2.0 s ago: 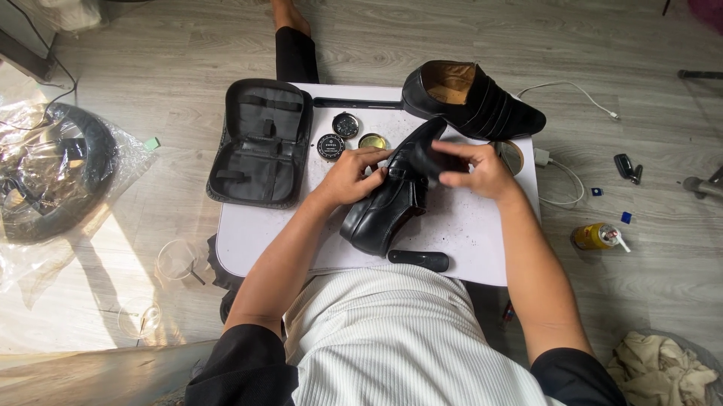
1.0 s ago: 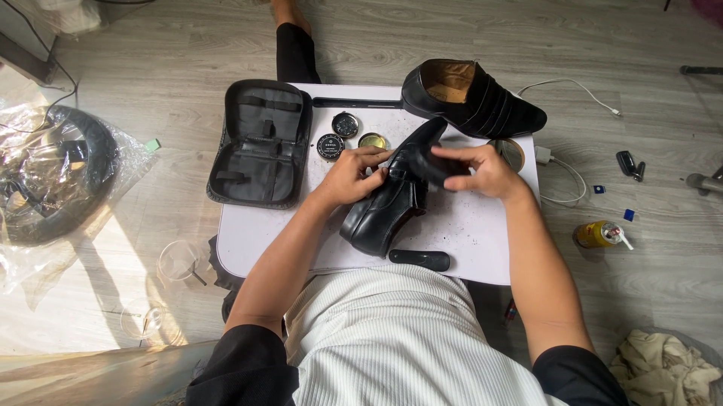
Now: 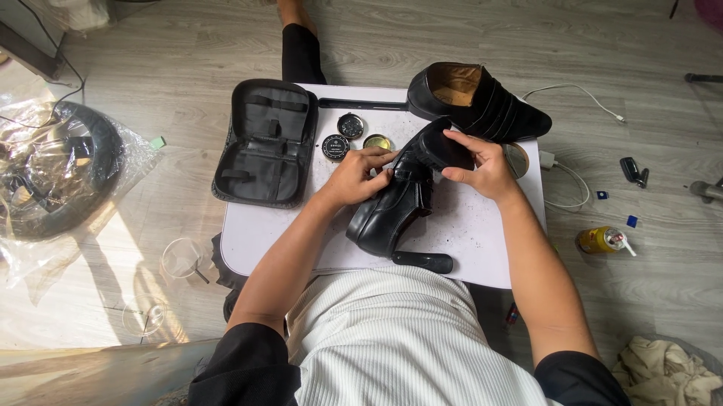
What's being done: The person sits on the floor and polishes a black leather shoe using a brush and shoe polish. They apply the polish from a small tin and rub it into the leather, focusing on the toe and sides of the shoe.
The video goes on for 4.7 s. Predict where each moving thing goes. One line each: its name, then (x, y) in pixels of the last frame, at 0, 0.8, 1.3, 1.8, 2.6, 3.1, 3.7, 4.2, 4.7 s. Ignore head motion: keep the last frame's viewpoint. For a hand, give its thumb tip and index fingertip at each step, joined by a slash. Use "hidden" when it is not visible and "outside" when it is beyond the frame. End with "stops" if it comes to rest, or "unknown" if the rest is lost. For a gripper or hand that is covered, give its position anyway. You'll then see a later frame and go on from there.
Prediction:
right hand: (438, 179)/(444, 134) (436, 181)/(443, 135) (434, 175)/(442, 129) (434, 176)/(442, 131) (442, 161)/(453, 122) (434, 173)/(442, 132) (436, 179)/(438, 139) (436, 180)/(438, 138) (442, 161)/(451, 125)

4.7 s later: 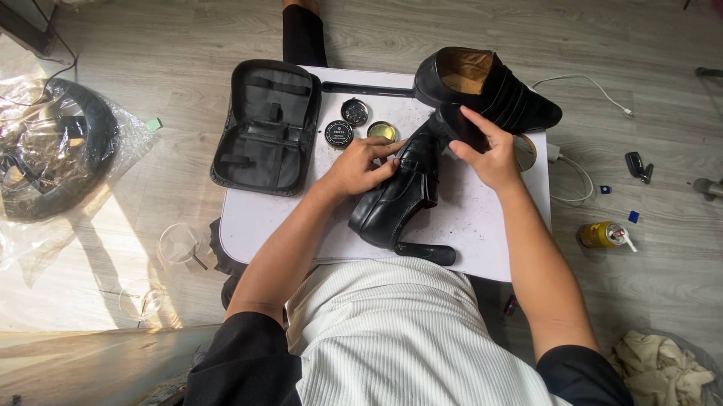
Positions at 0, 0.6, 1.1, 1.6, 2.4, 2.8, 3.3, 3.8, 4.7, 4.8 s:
black oval shoe brush: (461, 129) (457, 134) (449, 156) (456, 135) (448, 151) (453, 139) (589, 109) (615, 96) (455, 140) (452, 139)
left hand: (394, 165)/(404, 146) (393, 164)/(403, 146) (395, 165)/(403, 147) (393, 165)/(403, 146) (390, 169)/(403, 147) (388, 168)/(401, 149) (265, 95)/(301, 63) (229, 103)/(248, 63) (377, 143)/(381, 128) (383, 152)/(383, 147)
right hand: (449, 150)/(459, 112) (447, 160)/(453, 119) (440, 180)/(445, 131) (445, 161)/(455, 118) (439, 174)/(443, 129) (438, 161)/(448, 120) (620, 122)/(566, 89) (638, 110)/(600, 79) (439, 162)/(454, 119) (433, 161)/(450, 117)

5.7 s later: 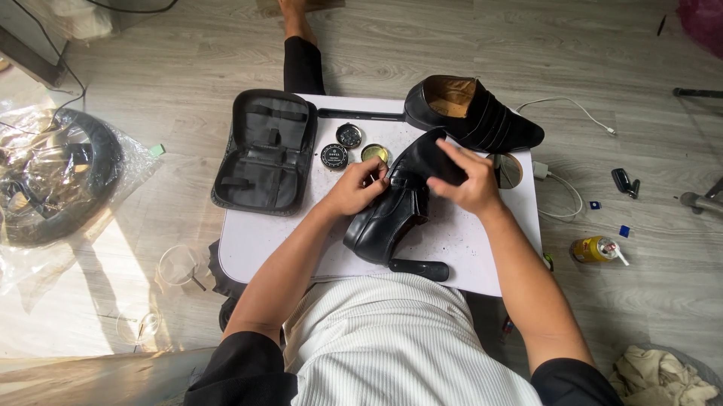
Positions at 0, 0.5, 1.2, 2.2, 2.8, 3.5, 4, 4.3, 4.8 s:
black oval shoe brush: (439, 161) (444, 156) (449, 149) (447, 155) (451, 151) (447, 154) (438, 173) (446, 163) (441, 166)
left hand: (387, 181)/(381, 181) (391, 179)/(382, 178) (391, 180)/(382, 178) (389, 181)/(398, 146) (388, 182)/(391, 140) (388, 180)/(395, 145) stops
right hand: (424, 184)/(435, 143) (428, 173)/(442, 134) (430, 169)/(444, 130) (432, 177)/(437, 137) (435, 172)/(445, 133) (438, 177)/(445, 134) (440, 192)/(431, 154) (438, 184)/(435, 145) (441, 188)/(435, 147)

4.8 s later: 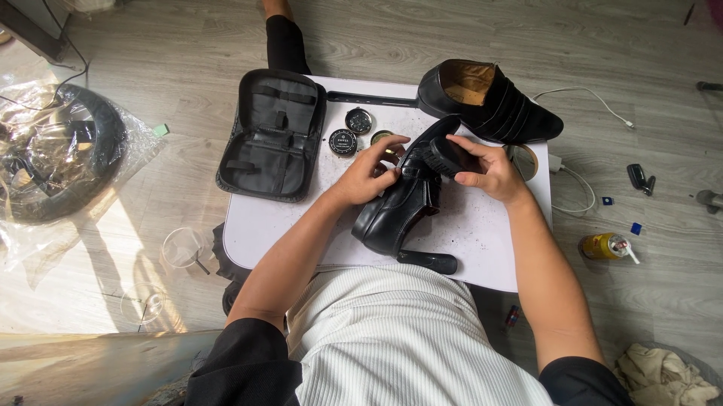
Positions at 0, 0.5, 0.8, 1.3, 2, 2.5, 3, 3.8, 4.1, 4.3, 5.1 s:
black oval shoe brush: (454, 158) (456, 148) (456, 147) (455, 148) (457, 149) (456, 150) (456, 151) (455, 151) (476, 162) (452, 148) (457, 153)
left hand: (399, 169)/(408, 136) (399, 169)/(408, 137) (399, 170)/(408, 137) (398, 170)/(407, 138) (399, 170)/(407, 137) (399, 169)/(407, 137) (399, 169)/(407, 138) (401, 169)/(408, 135) (471, 154)/(520, 119) (573, 215)/(643, 226) (405, 9)/(388, 4)

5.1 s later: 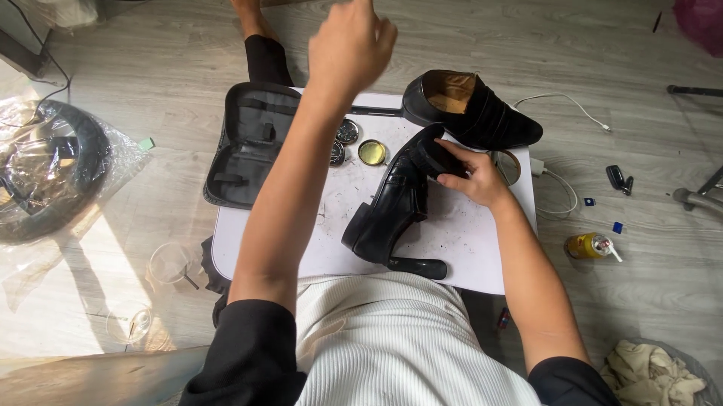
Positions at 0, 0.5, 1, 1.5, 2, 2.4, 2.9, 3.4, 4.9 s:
left hand: (383, 24)/(368, 19) (395, 169)/(390, 160) (402, 169)/(383, 170) (399, 164)/(383, 170) stops
right hand: (439, 183)/(437, 143) (428, 176)/(437, 137) stops

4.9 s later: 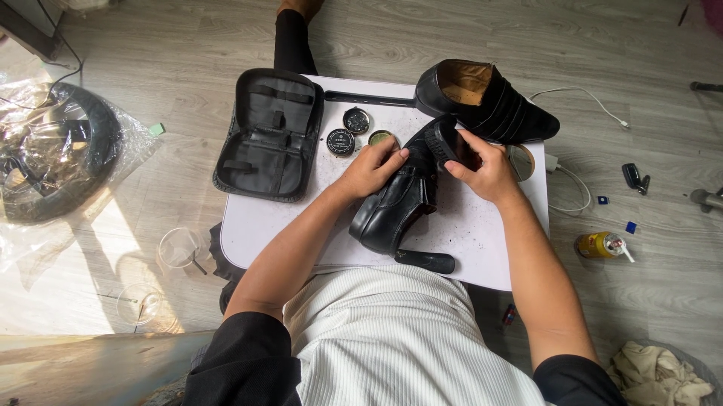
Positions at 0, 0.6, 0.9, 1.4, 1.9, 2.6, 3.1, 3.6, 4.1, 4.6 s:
black oval shoe brush: (451, 143) (450, 142) (449, 143) (450, 142) (451, 142) (449, 143) (450, 142) (449, 142) (453, 138) (462, 134)
right hand: (439, 167)/(454, 130) (439, 166)/(454, 129) (438, 167)/(453, 129) (438, 165)/(454, 128) (439, 166)/(454, 129) (439, 165)/(454, 128) (439, 166)/(454, 129) (439, 166)/(454, 128) (445, 156)/(458, 119) (450, 153)/(466, 115)

